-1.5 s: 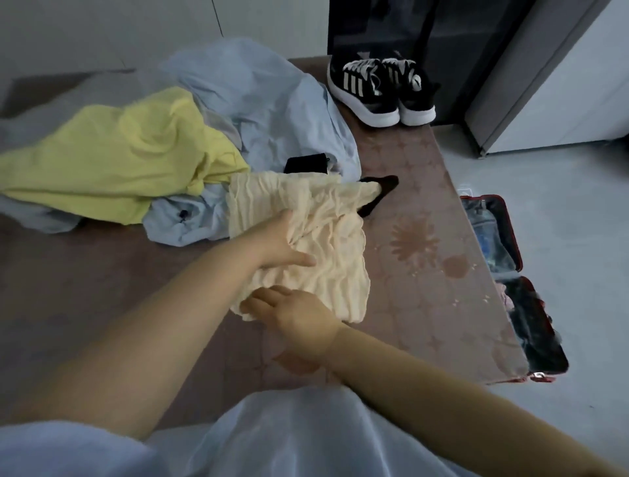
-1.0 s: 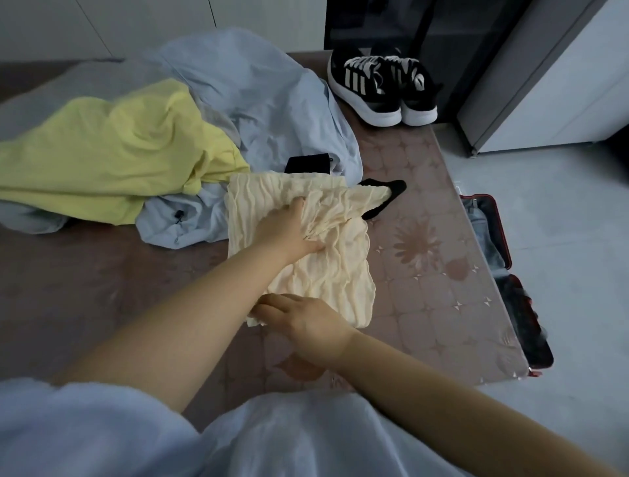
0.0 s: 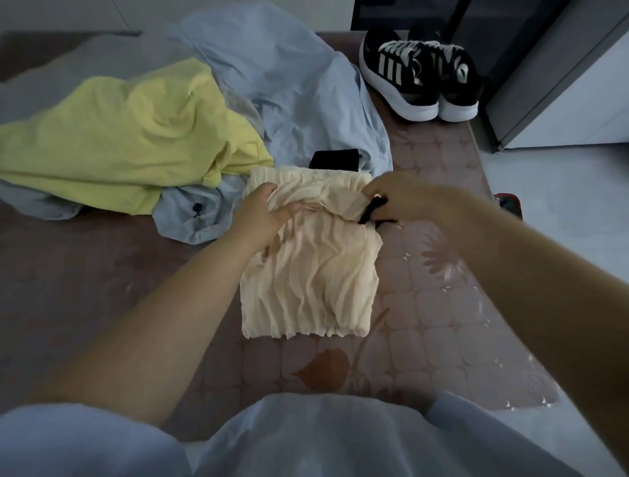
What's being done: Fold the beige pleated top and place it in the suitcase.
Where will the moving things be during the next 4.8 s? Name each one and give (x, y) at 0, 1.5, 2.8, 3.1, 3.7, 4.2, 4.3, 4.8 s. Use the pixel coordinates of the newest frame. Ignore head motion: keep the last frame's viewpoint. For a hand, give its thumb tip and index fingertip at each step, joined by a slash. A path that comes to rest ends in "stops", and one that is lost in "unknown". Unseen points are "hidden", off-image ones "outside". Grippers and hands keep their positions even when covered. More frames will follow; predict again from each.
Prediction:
beige pleated top: (311, 254) (312, 245) (342, 254) (355, 262) (614, 372) outside (627, 396) (543, 339)
left hand: (302, 198)/(286, 191) (291, 358)/(290, 292) (328, 239)/(303, 207) (325, 248)/(304, 221) (554, 343)/(535, 307) (613, 388)/(597, 362) (587, 379)/(573, 356) (524, 334)/(518, 322)
right hand: (374, 219)/(372, 219) (367, 303)/(342, 284) (375, 247)/(392, 224) (383, 257)/(403, 267) (619, 368)/(617, 353) outside outside (554, 340)/(554, 335)

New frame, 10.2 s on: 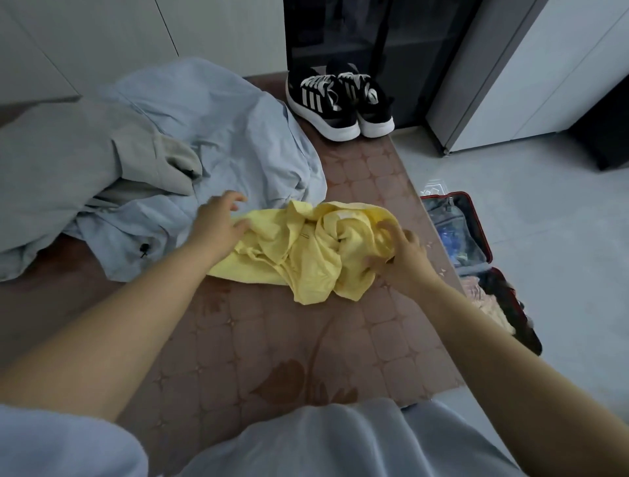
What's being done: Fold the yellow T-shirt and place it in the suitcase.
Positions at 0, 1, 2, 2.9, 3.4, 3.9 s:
yellow T-shirt: (310, 249) (287, 219) (295, 221) (287, 240) (292, 255) (303, 254)
left hand: (249, 219)/(241, 200) (123, 163)/(139, 177) (305, 285)/(322, 270) (268, 338)/(272, 321) (209, 339)/(202, 344) (183, 223)/(183, 224)
right hand: (366, 259)/(377, 225) (467, 153)/(458, 149) (451, 192)/(444, 186) (391, 275)/(399, 272) (410, 339)/(416, 320) (371, 224)/(386, 227)

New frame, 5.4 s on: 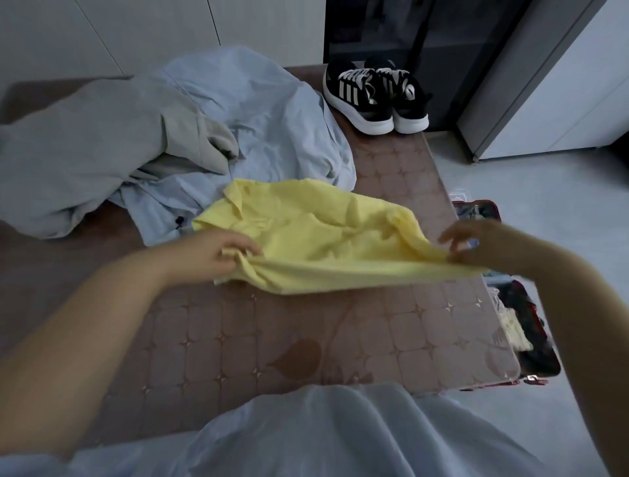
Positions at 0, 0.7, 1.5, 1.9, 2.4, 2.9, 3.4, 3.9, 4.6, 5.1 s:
yellow T-shirt: (319, 239) (326, 276) (330, 262) (330, 264) (332, 249) (329, 253) (329, 251) (331, 243) (328, 238) (326, 231)
left hand: (235, 261)/(265, 259) (255, 231)/(240, 192) (222, 179)/(215, 174) (245, 205)/(230, 190) (223, 161)/(230, 153) (267, 238)/(256, 213) (248, 218)/(246, 218) (216, 188)/(241, 185) (282, 302)/(277, 262) (232, 280)/(239, 276)
right hand: (448, 260)/(437, 246) (397, 225)/(412, 217) (415, 200)/(417, 199) (422, 201)/(424, 204) (452, 188)/(445, 172) (396, 240)/(418, 225) (423, 266)/(420, 241) (470, 234)/(435, 223) (424, 247)/(447, 229) (421, 298)/(412, 282)

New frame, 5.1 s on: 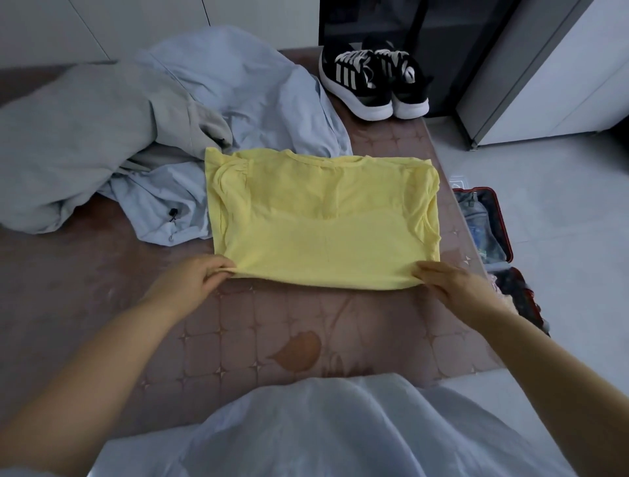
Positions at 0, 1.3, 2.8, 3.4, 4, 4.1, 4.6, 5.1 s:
yellow T-shirt: (324, 221) (327, 278) (259, 280) (260, 279) (279, 278) (278, 269) (289, 265) (284, 270)
left hand: (229, 274)/(237, 269) (225, 370)/(241, 351) (220, 309)/(200, 278) (223, 374)/(228, 354) (233, 241)/(232, 225) (238, 223)/(224, 203) (257, 240)/(248, 206) (264, 278)/(261, 252)
right hand: (422, 288)/(412, 271) (427, 360)/(429, 351) (271, 384)/(251, 344) (305, 357)/(309, 354) (336, 221)/(331, 240) (324, 222)/(323, 233) (325, 246)/(342, 216) (297, 293)/(307, 248)

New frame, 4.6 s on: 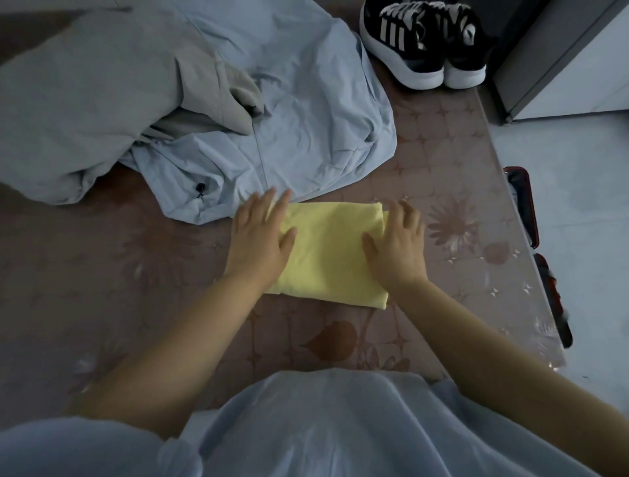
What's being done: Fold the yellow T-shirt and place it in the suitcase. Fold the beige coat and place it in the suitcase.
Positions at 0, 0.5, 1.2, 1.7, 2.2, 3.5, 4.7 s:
yellow T-shirt: (326, 252) (321, 257) (322, 251) (332, 266) (433, 306) (480, 285) (621, 330)
left hand: (294, 223)/(285, 185) (300, 264)/(295, 236) (280, 297)/(288, 264) (291, 264)/(264, 247) (405, 285)/(378, 265) (465, 282)/(453, 266) outside/(625, 276)
right hand: (366, 233)/(386, 201) (338, 284)/(346, 234) (361, 295)/(354, 274) (371, 259)/(386, 268) (484, 311)/(490, 307) (508, 286)/(508, 278) outside

